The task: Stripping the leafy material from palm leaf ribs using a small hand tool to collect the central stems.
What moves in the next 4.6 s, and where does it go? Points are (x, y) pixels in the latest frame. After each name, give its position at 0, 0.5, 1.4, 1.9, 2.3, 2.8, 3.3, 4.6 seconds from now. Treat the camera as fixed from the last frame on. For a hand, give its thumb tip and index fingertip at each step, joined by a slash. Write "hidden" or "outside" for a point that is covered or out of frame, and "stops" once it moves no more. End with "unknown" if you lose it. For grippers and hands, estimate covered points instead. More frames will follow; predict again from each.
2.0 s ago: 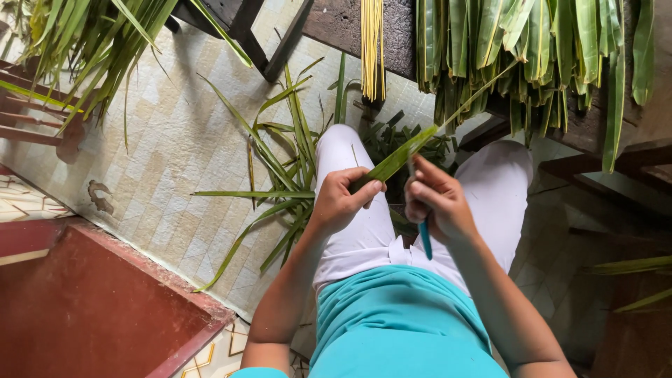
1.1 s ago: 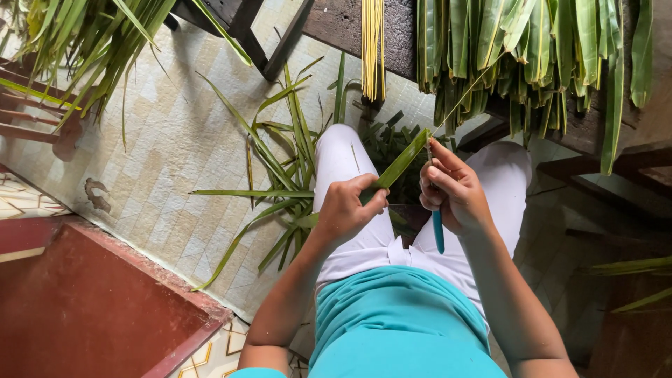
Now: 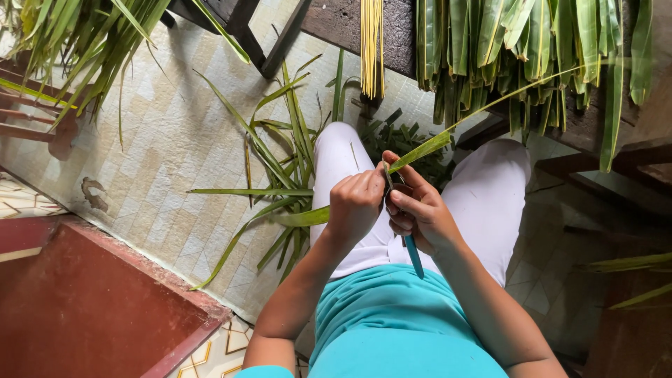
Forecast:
small knife with teal handle: (403, 224) (416, 221) (408, 218) (410, 217) (416, 213) (429, 199) (434, 196) (467, 162)
green palm leaf with thin rib: (402, 162) (400, 166) (401, 166) (411, 168) (415, 168) (405, 165) (404, 162) (416, 141)
left hand: (383, 171)/(385, 162) (390, 185)/(396, 177) (394, 175)/(388, 177) (390, 173)/(388, 173) (395, 171)/(394, 172) (390, 183)/(394, 168) (383, 184)/(390, 169) (384, 177)/(387, 164)
right hand: (394, 194)/(388, 154) (408, 191)/(397, 158) (398, 195)/(396, 157) (399, 193)/(394, 160) (403, 190)/(397, 160) (415, 177)/(415, 146) (421, 169)/(422, 134) (465, 128)/(470, 87)

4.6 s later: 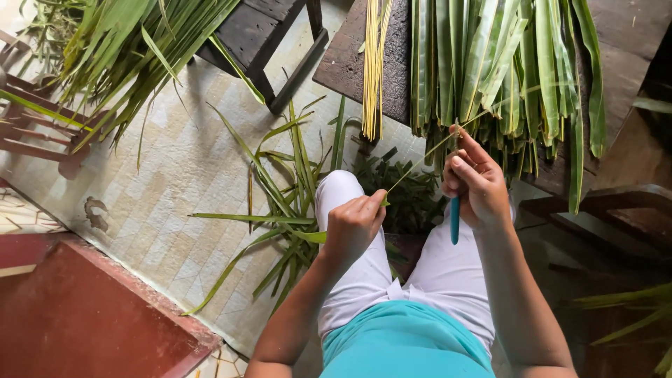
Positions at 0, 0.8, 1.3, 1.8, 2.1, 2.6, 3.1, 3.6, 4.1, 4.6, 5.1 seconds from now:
small knife with teal handle: (456, 191) (422, 223) (439, 208) (417, 230) (431, 225) (434, 215) (418, 232) (404, 246) (410, 241) (427, 226) (410, 234)
green palm leaf with thin rib: (410, 170) (397, 187) (405, 185) (398, 191) (404, 187) (407, 187) (399, 192) (397, 193) (401, 185) (403, 185) (396, 188)
left hand: (379, 202)/(383, 190) (384, 201)/(388, 202) (384, 212)/(388, 208) (385, 210)/(385, 198) (381, 211)/(382, 200) (382, 215)/(383, 205) (385, 213)/(388, 208) (383, 210)/(386, 207) (383, 209)/(383, 200) stops
right hand: (454, 161)/(457, 126) (413, 202)/(409, 168) (438, 178)/(436, 146) (409, 206)/(405, 174) (423, 197)/(421, 162) (429, 185)/(427, 156) (413, 204)/(409, 173) (397, 226)/(392, 194) (399, 221)/(396, 185) (420, 199)/(416, 168) (402, 217)/(395, 187)

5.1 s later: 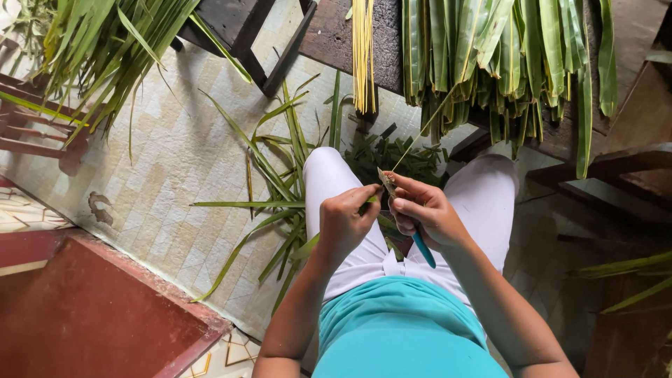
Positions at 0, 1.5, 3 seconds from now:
right hand: (399, 203)/(390, 173) (396, 210)/(388, 179) (412, 195)/(410, 157)

